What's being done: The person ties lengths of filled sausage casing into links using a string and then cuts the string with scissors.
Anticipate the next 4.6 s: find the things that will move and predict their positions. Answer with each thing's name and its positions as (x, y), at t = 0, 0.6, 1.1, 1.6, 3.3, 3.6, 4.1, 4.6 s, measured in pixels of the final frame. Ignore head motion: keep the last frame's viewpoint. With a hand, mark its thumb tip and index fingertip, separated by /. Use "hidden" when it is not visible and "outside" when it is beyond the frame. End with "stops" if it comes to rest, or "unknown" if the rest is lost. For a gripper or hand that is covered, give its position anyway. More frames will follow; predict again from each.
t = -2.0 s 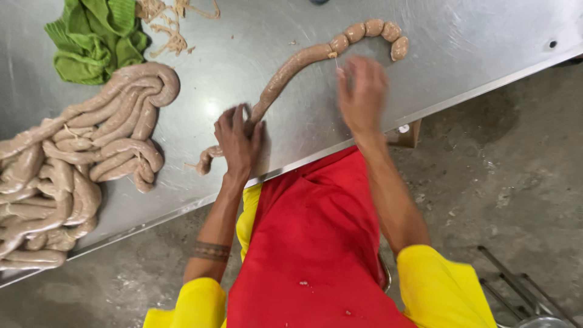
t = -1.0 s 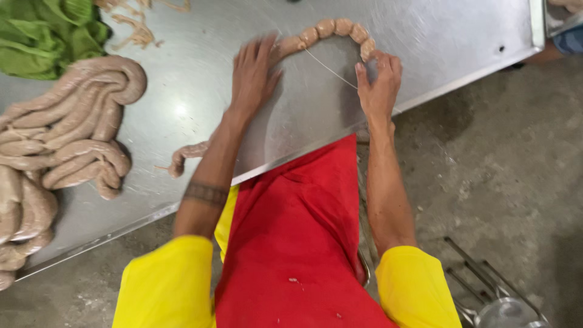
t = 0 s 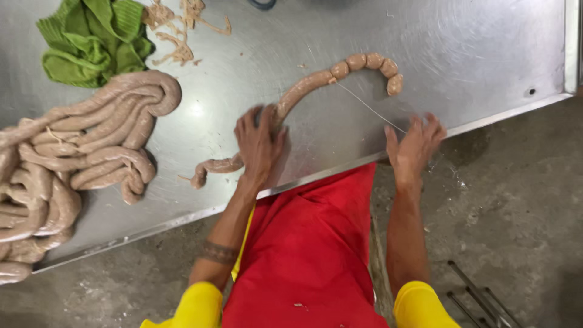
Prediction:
sausage length tied into links: (305, 86) (327, 76) (322, 88) (326, 82) (326, 93) (312, 80) (294, 149) (302, 96)
white string: (375, 113) (384, 159) (367, 114) (364, 173) hidden (360, 157) (357, 151) (397, 138)
left hand: (283, 131)/(273, 107) (319, 90)/(340, 80) (316, 96)/(309, 59) (313, 99)/(320, 89) (316, 111)/(319, 105) (305, 94)/(303, 87) (286, 136)/(288, 129) (297, 112)/(292, 107)
right hand: (389, 125)/(409, 115) (458, 263)/(459, 253) (380, 93)/(388, 75) (437, 268)/(428, 258) (342, 94)/(342, 88) (438, 244)/(429, 231) (460, 178)/(460, 173) (365, 72)/(381, 74)

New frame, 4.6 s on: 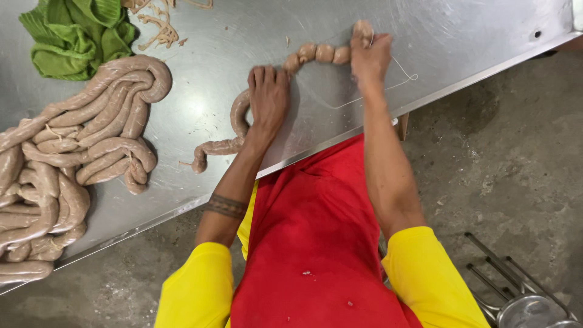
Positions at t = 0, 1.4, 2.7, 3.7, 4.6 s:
sausage length tied into links: (291, 63) (296, 29) (299, 61) (290, 24) (280, 62)
white string: (387, 88) (330, 138) (354, 76) (346, 131) (377, 85)
left hand: (286, 78)/(282, 73) (291, 46)/(304, 40) (300, 73)/(289, 59) (282, 47)/(290, 39) (260, 29)/(261, 31)
right hand: (355, 32)/(373, 33) (414, 139)/(431, 119) (355, 19)/outside (410, 200)/(403, 197) (306, 54)/(303, 52)

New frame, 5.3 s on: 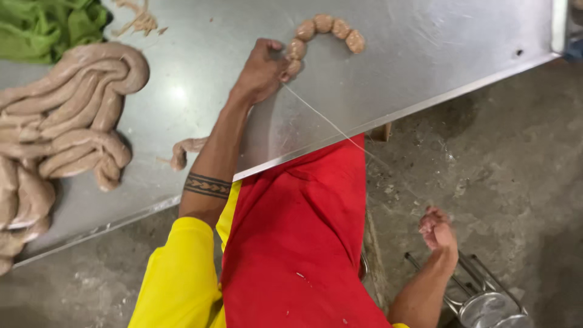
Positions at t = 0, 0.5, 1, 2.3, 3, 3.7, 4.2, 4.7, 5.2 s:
sausage length tied into links: (292, 67) (274, 50) (266, 97) (262, 110) (284, 38) (301, 37) (331, 31) (314, 34) (321, 27)
white string: (351, 139) (366, 123) (378, 101) (310, 141) (310, 141) (339, 86) (386, 127) (394, 72) (360, 112)
left hand: (289, 58)/(282, 44) (275, 64)/(262, 38) (241, 57)/(246, 60) (182, 167)/(178, 173) (210, 123)/(181, 96) (244, 101)/(235, 81) (312, 45)/(324, 39) (303, 50)/(301, 0) (314, 33)/(311, 13)
right hand: (433, 212)/(426, 204) (473, 192)/(491, 180) (285, 84)/(278, 81) (315, 67)/(324, 36) (307, 56)/(312, 26) (338, 114)/(354, 108) (453, 221)/(449, 216) (444, 58)/(472, 35) (401, 197)/(405, 179)

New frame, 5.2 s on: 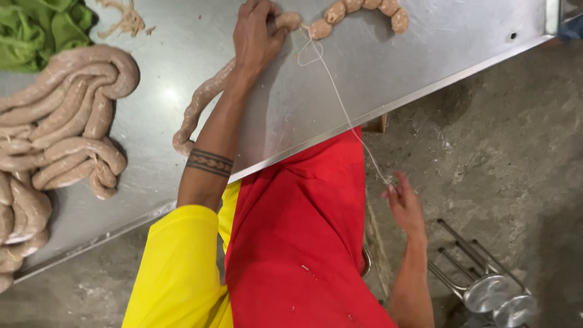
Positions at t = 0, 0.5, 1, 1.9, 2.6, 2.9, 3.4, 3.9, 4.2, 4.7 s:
sausage length tied into links: (290, 21) (300, 17) (300, 2) (302, 11) (284, 35) (269, 15) (281, 25) (276, 19) (270, 16) (265, 15)
white string: (342, 105) (307, 91) (332, 134) (343, 102) (326, 100) (316, 98) (335, 121) (296, 73) (321, 96) (317, 115)
left hand: (284, 28)/(277, 8) (294, 28)/outside (288, 13)/outside (286, 36)/(300, 30) (278, 42)/(261, 1) (262, 28)/(256, 14) (275, 37)/(267, 23) (269, 31)/(261, 17) (264, 25)/(256, 21) (256, 25)/(247, 20)
right hand: (389, 187)/(392, 169) (294, 108)/(295, 96) (401, 224)/(400, 226) (391, 199)/(392, 184) (327, 26)/(325, 11) (368, 178)/(364, 153) (399, 185)/(394, 180) (309, 78)/(332, 50) (267, 31)/(269, 28) (372, 169)/(373, 146)

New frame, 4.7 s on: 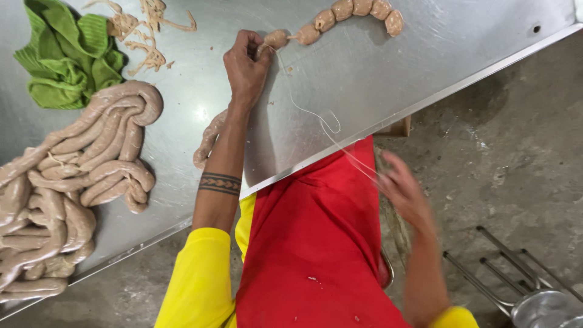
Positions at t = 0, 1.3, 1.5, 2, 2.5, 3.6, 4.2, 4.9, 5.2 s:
sausage length tied into links: (278, 39) (297, 49) (283, 39) (292, 58) (292, 53) (274, 51) (267, 56) (280, 59) (278, 59)
white string: (328, 129) (370, 96) (318, 141) (363, 147) (358, 77) (376, 67) (355, 149) (337, 147) (326, 146)
left hand: (269, 48)/(261, 43) (266, 64)/(256, 41) (263, 60)/(258, 54) (271, 73)/(282, 67) (262, 88)/(247, 50) (243, 98)/(227, 59) (228, 84)/(216, 71) (234, 108)/(201, 82) (221, 100)/(206, 89)
right hand: (383, 184)/(384, 161) (290, 90)/(286, 71) (341, 183)/(340, 160) (436, 250)/(429, 241) (413, 40)/(447, 5) (516, 73)/(522, 58) (459, 239)/(449, 232) (411, 38)/(444, 9) (256, 170)/(242, 132)

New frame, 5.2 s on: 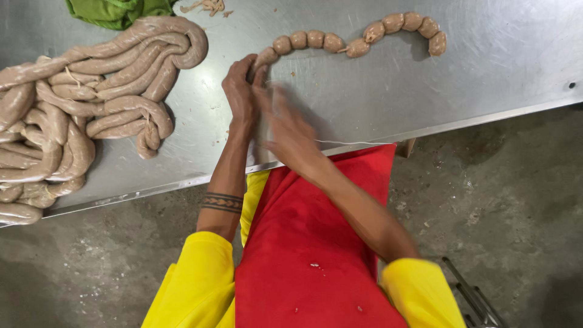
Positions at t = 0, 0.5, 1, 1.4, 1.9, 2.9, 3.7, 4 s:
sausage length tied into links: (333, 43) (328, 33) (340, 48) (334, 53) (338, 48) (328, 49) (335, 44) (354, 53)
white string: (346, 143) (356, 176) (368, 78) (346, 139) (360, 141) (379, 156) (363, 130) (363, 130)
short sausage end piece: hidden hidden hidden hidden hidden hidden (247, 114) (250, 141)
left hand: (261, 66)/(251, 50) (267, 71)/(278, 61) (265, 89)/(241, 52) (250, 80)/(242, 72) (268, 96)/(275, 90) (262, 94)/(273, 87) (245, 85)/(251, 96) (221, 120)/(234, 130)
right hand: (274, 147)/(272, 105) (439, 276)/(432, 273) (448, 67)/(484, 47) (347, 199)/(342, 170) (478, 222)/(491, 207) (468, 260)/(459, 254) (259, 72)/(247, 66) (284, 31)/(270, 20)

